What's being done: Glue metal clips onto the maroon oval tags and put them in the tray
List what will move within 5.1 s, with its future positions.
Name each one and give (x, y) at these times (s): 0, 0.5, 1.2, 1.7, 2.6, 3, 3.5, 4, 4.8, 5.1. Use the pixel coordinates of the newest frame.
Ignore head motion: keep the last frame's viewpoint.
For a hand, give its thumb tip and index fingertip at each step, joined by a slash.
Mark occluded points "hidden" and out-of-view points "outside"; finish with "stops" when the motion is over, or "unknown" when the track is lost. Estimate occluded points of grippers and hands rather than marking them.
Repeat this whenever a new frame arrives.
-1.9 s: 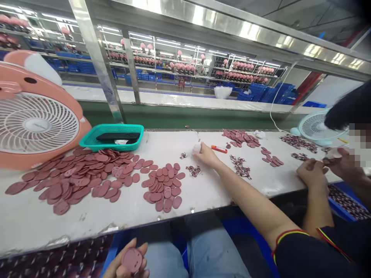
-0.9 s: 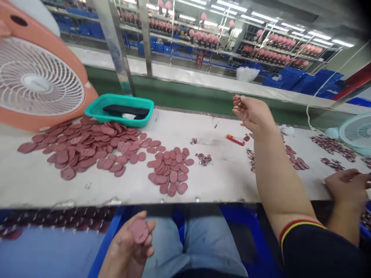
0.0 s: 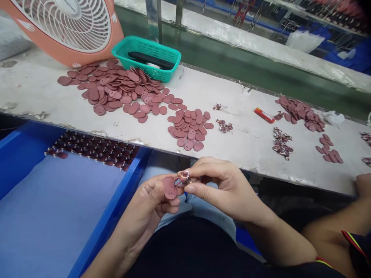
maroon oval tag: (169, 188) (171, 188) (171, 190) (169, 190) (166, 193) (166, 187) (165, 183) (163, 186) (154, 189) (147, 159)
shiny metal clip: (184, 178) (178, 184) (175, 188) (173, 189) (173, 205) (171, 195) (169, 188) (166, 189) (155, 188) (140, 169)
left hand: (169, 180)/(178, 181) (169, 180)/(177, 187) (170, 180)/(175, 190) (168, 181)/(172, 191) (167, 191)/(176, 188) (167, 181)/(176, 183) (167, 178)/(175, 180) (165, 179)/(169, 185) (148, 178)/(164, 180) (141, 176)/(138, 175)
right hand: (184, 189)/(178, 180) (183, 192)/(172, 189) (182, 193)/(170, 194) (184, 193)/(168, 196) (182, 205)/(169, 199) (179, 196)/(166, 192) (175, 191)/(165, 193) (174, 192)/(162, 194) (159, 192)/(152, 186) (153, 173)/(149, 167)

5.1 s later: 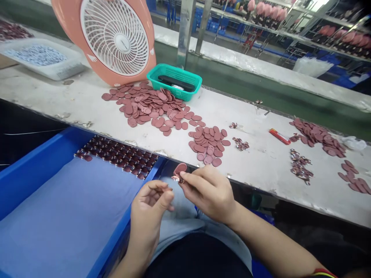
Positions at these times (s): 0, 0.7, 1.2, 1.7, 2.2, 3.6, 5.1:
translucent glue bottle: (249, 119) (249, 119) (249, 119) (249, 119) (261, 116) (251, 193) (263, 208)
maroon oval tag: (180, 170) (90, 164) (93, 160) (96, 159) stops
shiny metal clip: (176, 178) (82, 167) (85, 161) (90, 157) stops
maroon oval tag: hidden hidden hidden hidden (169, 150) (195, 182) (202, 192)
left hand: (173, 185)/(166, 184) (92, 162)/(88, 163) (93, 156)/(89, 157) (163, 140)/(162, 126) (164, 154)/(169, 152) (194, 176)/(195, 172) (203, 192)/(205, 183)
right hand: (183, 183)/(180, 177) (192, 182)/(185, 177) (215, 170)/(210, 164) (238, 133)/(260, 123) (253, 117)/(254, 117) (249, 199)/(246, 180) (258, 214)/(246, 191)

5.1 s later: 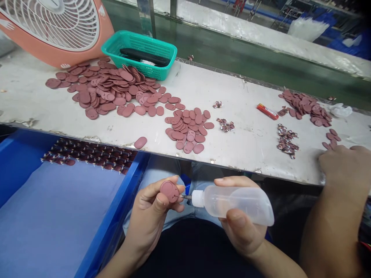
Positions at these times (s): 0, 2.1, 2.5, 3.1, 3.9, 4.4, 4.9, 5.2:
translucent glue bottle: (235, 204) hidden hidden (228, 88) stops
maroon oval tag: (169, 192) hidden hidden (171, 207) (174, 200) (173, 200) (173, 200) (170, 204)
shiny metal clip: hidden hidden (258, 60) (189, 196) (181, 195) (180, 197) (179, 198) (179, 212)
right hand: (231, 210)/(221, 183) (226, 56)/(229, 55) (256, 60)/(252, 57) (190, 199)/(174, 186) (185, 202)/(178, 195) (184, 203)/(180, 199) (184, 204)/(179, 202) (185, 213)/(177, 213)

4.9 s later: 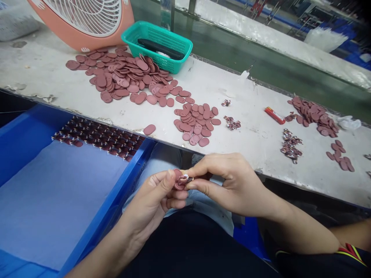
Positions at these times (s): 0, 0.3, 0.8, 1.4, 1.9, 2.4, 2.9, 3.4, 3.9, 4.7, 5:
translucent glue bottle: (239, 86) (239, 86) (239, 86) (239, 86) (239, 86) (239, 86) (239, 86) (239, 86) (239, 86) (232, 89) (224, 98)
maroon oval tag: (179, 180) (177, 182) (178, 183) (176, 179) (170, 178) (151, 157) (79, 149) (80, 149) (80, 146) stops
shiny metal clip: (185, 178) (185, 189) (185, 191) (183, 184) (175, 177) (145, 168) (71, 150) (72, 150) (72, 147) (74, 144) (74, 144)
maroon oval tag: (150, 130) (150, 130) (150, 130) (150, 130) (150, 130) (150, 130) (150, 130) (150, 130) (150, 130) (139, 141) (165, 160)
left hand: (180, 171)/(183, 181) (182, 178)/(187, 181) (179, 178)/(188, 182) (178, 173)/(185, 182) (167, 169)/(175, 179) (150, 172)/(144, 172) (80, 149)/(78, 152) (81, 149)/(76, 149) (79, 144)/(74, 146) (131, 139)/(143, 138) (156, 159)/(168, 157)
right hand: (189, 183)/(184, 181) (189, 191)/(184, 189) (191, 193)/(181, 192) (185, 190)/(177, 182) (178, 185)/(170, 173) (154, 172)/(144, 164) (152, 176)/(143, 171) (173, 164)/(167, 161) (191, 156)/(185, 153) (226, 87)/(233, 85) (204, 107)/(211, 106)

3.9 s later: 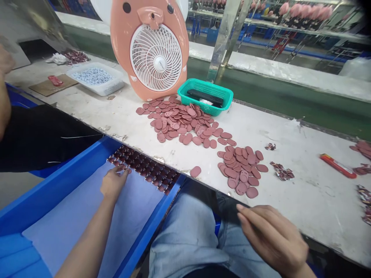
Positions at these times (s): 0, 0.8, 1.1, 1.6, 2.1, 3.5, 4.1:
translucent glue bottle: (288, 132) (279, 132) (289, 156) (270, 229) (344, 273) outside outside
maroon oval tag: (195, 171) (192, 185) (224, 217) (233, 241) (212, 230) (230, 240) (231, 241)
left hand: (127, 168)/(122, 169) (189, 186)/(195, 182) (218, 217)/(228, 215) (241, 254)/(242, 230) (211, 230)/(215, 214) (237, 246)/(234, 226) (237, 248)/(233, 226)
right hand: (245, 212)/(242, 210) (271, 130)/(278, 127) (264, 161)/(267, 157) (243, 238)/(240, 217) outside/(304, 235) outside/(310, 259) outside/(302, 256)

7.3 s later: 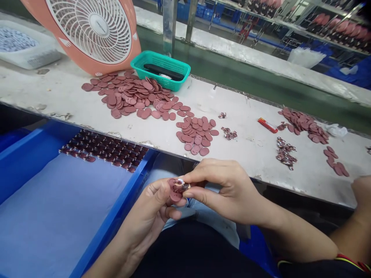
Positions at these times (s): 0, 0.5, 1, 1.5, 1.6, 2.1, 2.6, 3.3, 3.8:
maroon oval tag: (175, 190) (174, 188) (175, 187) (175, 188) (175, 187) (176, 186) (174, 185) (165, 184) (139, 166)
shiny metal clip: (181, 185) (173, 183) (175, 182) (173, 189) (172, 189) (174, 188) (170, 184) (156, 184) (120, 174)
left hand: (173, 181)/(178, 194) (170, 178)/(176, 190) (173, 177)/(178, 188) (178, 184)/(181, 193) (179, 184)/(180, 195) (177, 181)/(181, 185) (172, 176)/(178, 182) (156, 176)/(170, 180) (141, 176)/(138, 178)
right hand: (185, 191)/(178, 185) (182, 190)/(177, 185) (185, 191)/(178, 189) (186, 196)/(177, 195) (186, 196)/(177, 195) (184, 193)/(177, 191) (182, 197)/(172, 176) (172, 186)/(164, 183) (141, 179)/(137, 173)

